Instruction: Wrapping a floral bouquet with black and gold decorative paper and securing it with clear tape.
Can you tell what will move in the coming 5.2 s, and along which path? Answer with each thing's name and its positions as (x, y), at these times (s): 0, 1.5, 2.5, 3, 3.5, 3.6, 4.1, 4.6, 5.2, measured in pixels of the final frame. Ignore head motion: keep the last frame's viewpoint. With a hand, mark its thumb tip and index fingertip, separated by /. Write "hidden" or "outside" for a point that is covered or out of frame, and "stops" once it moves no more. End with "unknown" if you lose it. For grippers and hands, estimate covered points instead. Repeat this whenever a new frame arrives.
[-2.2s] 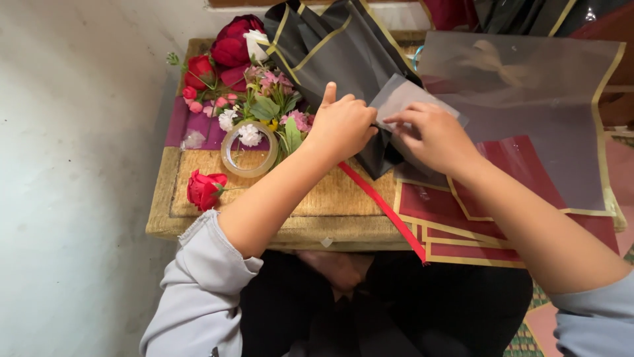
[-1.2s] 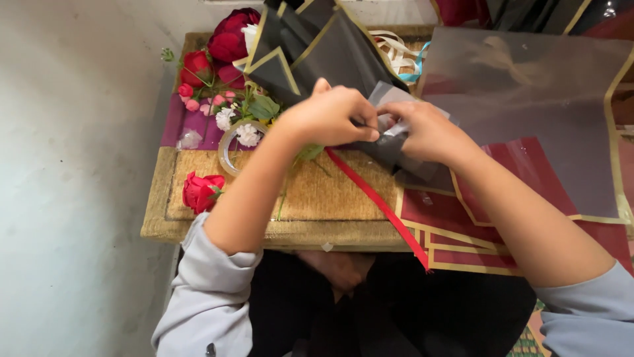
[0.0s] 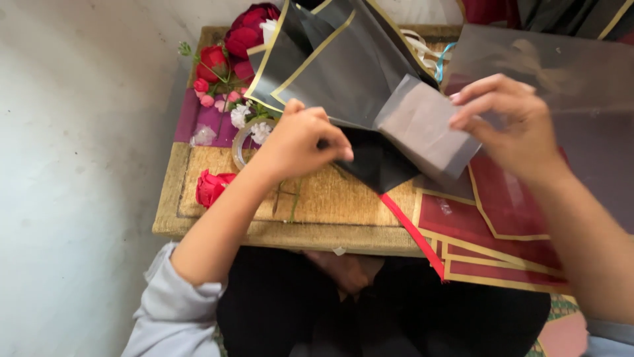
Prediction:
black and gold paper bouquet wrap: (355, 87) (396, 91) (398, 113) (408, 119) (409, 114) (430, 101) (429, 88) (417, 88) (416, 89)
small strip of clear tape: (453, 97) (501, 80) (502, 79) (359, 159) (439, 109) (457, 98) (556, 37) (524, 45) (515, 54)
left hand: (349, 159)/(344, 157) (461, 144)/(509, 122) (414, 182)/(442, 159) (351, 165)/(348, 164) (341, 104)/(338, 87) (332, 62)/(329, 44) outside outside outside
right hand: (444, 129)/(449, 131) (503, 141)/(519, 72) (509, 123)/(517, 87) (365, 209)/(363, 158) (438, 123)/(490, 58) (485, 89)/(578, 6) (534, 81)/(581, 39) (508, 83)/(543, 50) (501, 87)/(534, 57)

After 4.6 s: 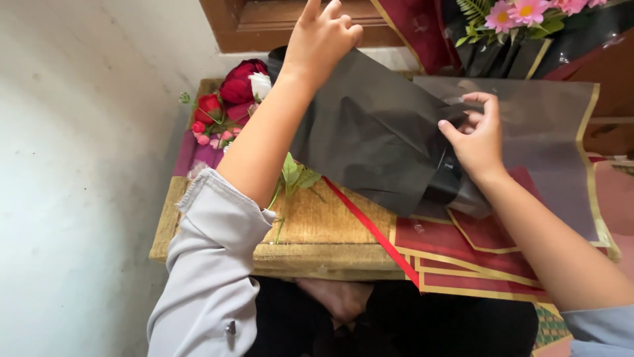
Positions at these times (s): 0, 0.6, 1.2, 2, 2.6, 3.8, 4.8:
black and gold paper bouquet wrap: (374, 134) (373, 136) (362, 142) (362, 148) (358, 153) (352, 149) (351, 150)
small strip of clear tape: (453, 99) (448, 106) (452, 107) (440, 113) (418, 119) (404, 123) hidden
left hand: (344, 34)/(344, 35) (345, 34)/(348, 33) (397, 194)/(417, 167) (405, 197)/(415, 169) (397, 196)/(405, 167) (387, 197)/(396, 168) (388, 193)/(398, 165)
right hand: (446, 129)/(467, 103) (442, 132)/(462, 108) (438, 128)/(467, 106) (436, 130)/(454, 109) (425, 137)/(432, 111) (413, 145)/(418, 114) (410, 151)/(412, 124)

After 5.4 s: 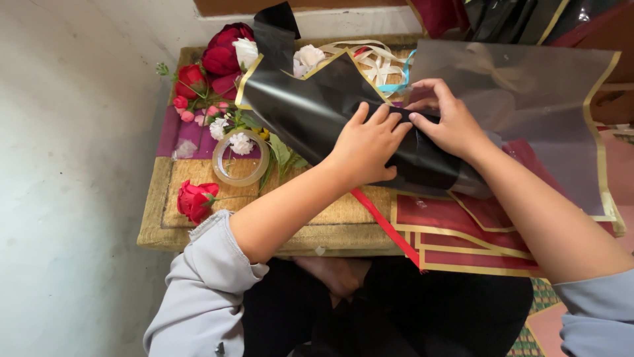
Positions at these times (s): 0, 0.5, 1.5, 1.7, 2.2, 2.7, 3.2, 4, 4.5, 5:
roll of clear tape: (241, 158) (241, 158) (241, 158) (241, 158) (241, 158) (234, 144) (179, 154) (305, 111) (359, 91) (360, 95)
left hand: (389, 170)/(402, 123) (399, 163)/(401, 107) (158, 167)/(162, 165) (166, 167)/(172, 160) (176, 158)/(180, 153) (232, 168)/(233, 170) (182, 174)/(178, 156) (257, 122)/(277, 98) (339, 92)/(358, 71) (341, 94)/(358, 76)
right hand: (412, 119)/(415, 86) (425, 88)/(423, 70) (184, 142)/(187, 143) (183, 145)/(187, 142) (193, 135)/(185, 115) (242, 173)/(260, 165) (190, 167)/(193, 153) (364, 131)/(346, 115) (384, 110)/(375, 98) (383, 119)/(380, 103)

